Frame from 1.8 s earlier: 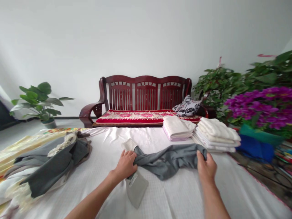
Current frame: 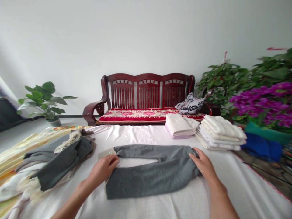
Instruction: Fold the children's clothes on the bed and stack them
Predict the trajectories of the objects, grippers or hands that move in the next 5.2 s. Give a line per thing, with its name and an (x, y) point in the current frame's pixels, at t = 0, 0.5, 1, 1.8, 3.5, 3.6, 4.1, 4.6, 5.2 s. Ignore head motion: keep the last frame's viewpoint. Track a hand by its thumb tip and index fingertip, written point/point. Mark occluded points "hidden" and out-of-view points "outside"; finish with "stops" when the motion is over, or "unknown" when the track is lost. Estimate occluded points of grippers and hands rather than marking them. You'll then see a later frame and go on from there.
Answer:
gray children's pants with cream cuffs: (151, 170) (151, 168) (150, 167) (149, 167) (150, 164) (150, 165) (150, 165) (151, 164) (153, 167)
left hand: (118, 159)/(117, 163) (115, 162)/(112, 166) (113, 160)/(109, 164) (110, 160)/(110, 164) (105, 160)/(105, 159) (107, 165)/(106, 164) (105, 166)/(104, 168) (93, 185)/(96, 180) (89, 178)/(91, 177)
right hand: (189, 153)/(192, 147) (198, 156)/(198, 149) (196, 153)/(200, 145) (197, 152)/(195, 150) (191, 156)/(189, 154) (190, 152)/(189, 154) (184, 144)/(181, 136) (192, 155)/(193, 150) (205, 162)/(199, 161)

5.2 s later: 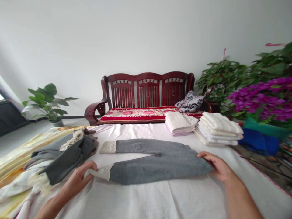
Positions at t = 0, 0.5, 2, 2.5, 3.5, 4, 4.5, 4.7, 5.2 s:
gray children's pants with cream cuffs: (153, 162) (151, 159) (151, 143) (152, 156) (152, 157) (151, 157) stops
left hand: (93, 173)/(95, 172) (103, 145)/(103, 146) (103, 142)/(105, 138) (96, 164)/(101, 160) (102, 158)/(105, 159) (104, 153)/(101, 148) (124, 151)/(127, 149) (149, 147)/(150, 145) (156, 143)/(154, 150)
right hand: (203, 157)/(197, 156) (195, 159)/(190, 153) (198, 148)/(195, 141) (208, 162)/(200, 158) (201, 159)/(196, 160) (194, 147)/(195, 148) (178, 154)/(179, 154) (169, 162)/(170, 164) (171, 163)/(172, 167)

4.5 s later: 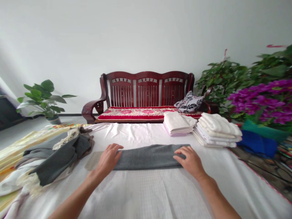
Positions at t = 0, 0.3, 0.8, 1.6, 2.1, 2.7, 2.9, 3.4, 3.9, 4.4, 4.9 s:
left hand: (120, 151)/(123, 149) (146, 148)/(147, 145) (154, 143)/(151, 150) (151, 146)/(154, 143) (160, 169)/(164, 158) (141, 175)/(148, 162) (128, 169)/(135, 157) (99, 154)/(100, 148) (96, 152)/(98, 146) (110, 154)/(115, 148) (123, 163)/(126, 153)
right hand: (175, 155)/(176, 155) (166, 163)/(167, 165) (168, 164)/(169, 168) (174, 153)/(173, 158) (188, 151)/(190, 153) (179, 151)/(179, 143) (165, 160)/(163, 149) (160, 166)/(159, 162) (159, 162)/(155, 164) (159, 155)/(155, 152) (170, 153)/(170, 146)

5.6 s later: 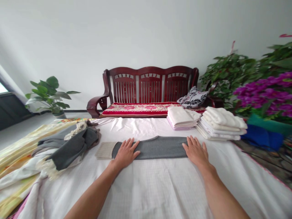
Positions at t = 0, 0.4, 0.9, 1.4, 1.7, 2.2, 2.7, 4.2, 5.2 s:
gray children's pants with cream cuffs: (151, 148) (151, 148) (151, 148) (149, 149) (151, 149) (159, 148) (160, 148) (153, 146) (152, 146)
left hand: (139, 151)/(139, 141) (131, 150)/(129, 140) (111, 149)/(108, 143) (105, 149)/(101, 142) (112, 141)/(108, 134) (140, 148)/(138, 139) (126, 142)/(124, 140) (127, 150)/(130, 149) (124, 151)/(124, 151)
right hand: (185, 143)/(188, 137) (185, 143)/(189, 138) (186, 143)/(188, 138) (169, 147)/(166, 140) (167, 148)/(164, 142) (167, 148)/(164, 144) (191, 141)/(193, 141) (183, 142)/(183, 137) (183, 142)/(182, 137)

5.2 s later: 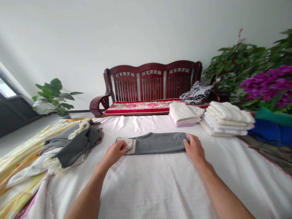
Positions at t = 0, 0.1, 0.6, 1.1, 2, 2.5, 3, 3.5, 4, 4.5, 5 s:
gray children's pants with cream cuffs: (154, 144) (154, 144) (154, 144) (154, 144) (158, 143) (163, 141) (163, 142) (164, 142) (164, 142) (163, 143) (166, 141)
left hand: (125, 149)/(125, 149) (126, 148)/(126, 148) (131, 146)/(133, 141) (118, 140)/(117, 134) (132, 136)/(129, 131) (147, 134)/(142, 130) (138, 139)/(140, 134) (149, 148)/(149, 138) (148, 147)/(147, 138) (145, 142)/(142, 140) (153, 133)/(151, 133)
right hand: (186, 139)/(185, 133) (186, 139)/(185, 133) (186, 138)/(185, 132) (181, 140)/(178, 134) (136, 151)/(131, 150) (140, 149)/(138, 147) (150, 145)/(146, 143) (156, 143)/(155, 135) (156, 147)/(153, 139) (162, 145)/(157, 143) (159, 147)/(154, 143)

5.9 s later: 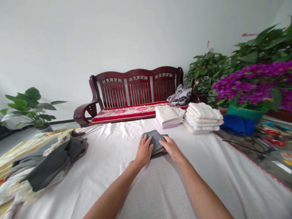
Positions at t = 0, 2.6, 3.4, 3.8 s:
gray children's pants with cream cuffs: (156, 143) (169, 110) (168, 114) (169, 110)
left hand: (151, 144)/(151, 137) (164, 114)/(159, 107) (144, 126)/(143, 120) (129, 152)/(134, 144)
right hand: (158, 141)/(157, 138) (175, 108)/(177, 107) (162, 111)/(163, 109) (162, 111)/(160, 109)

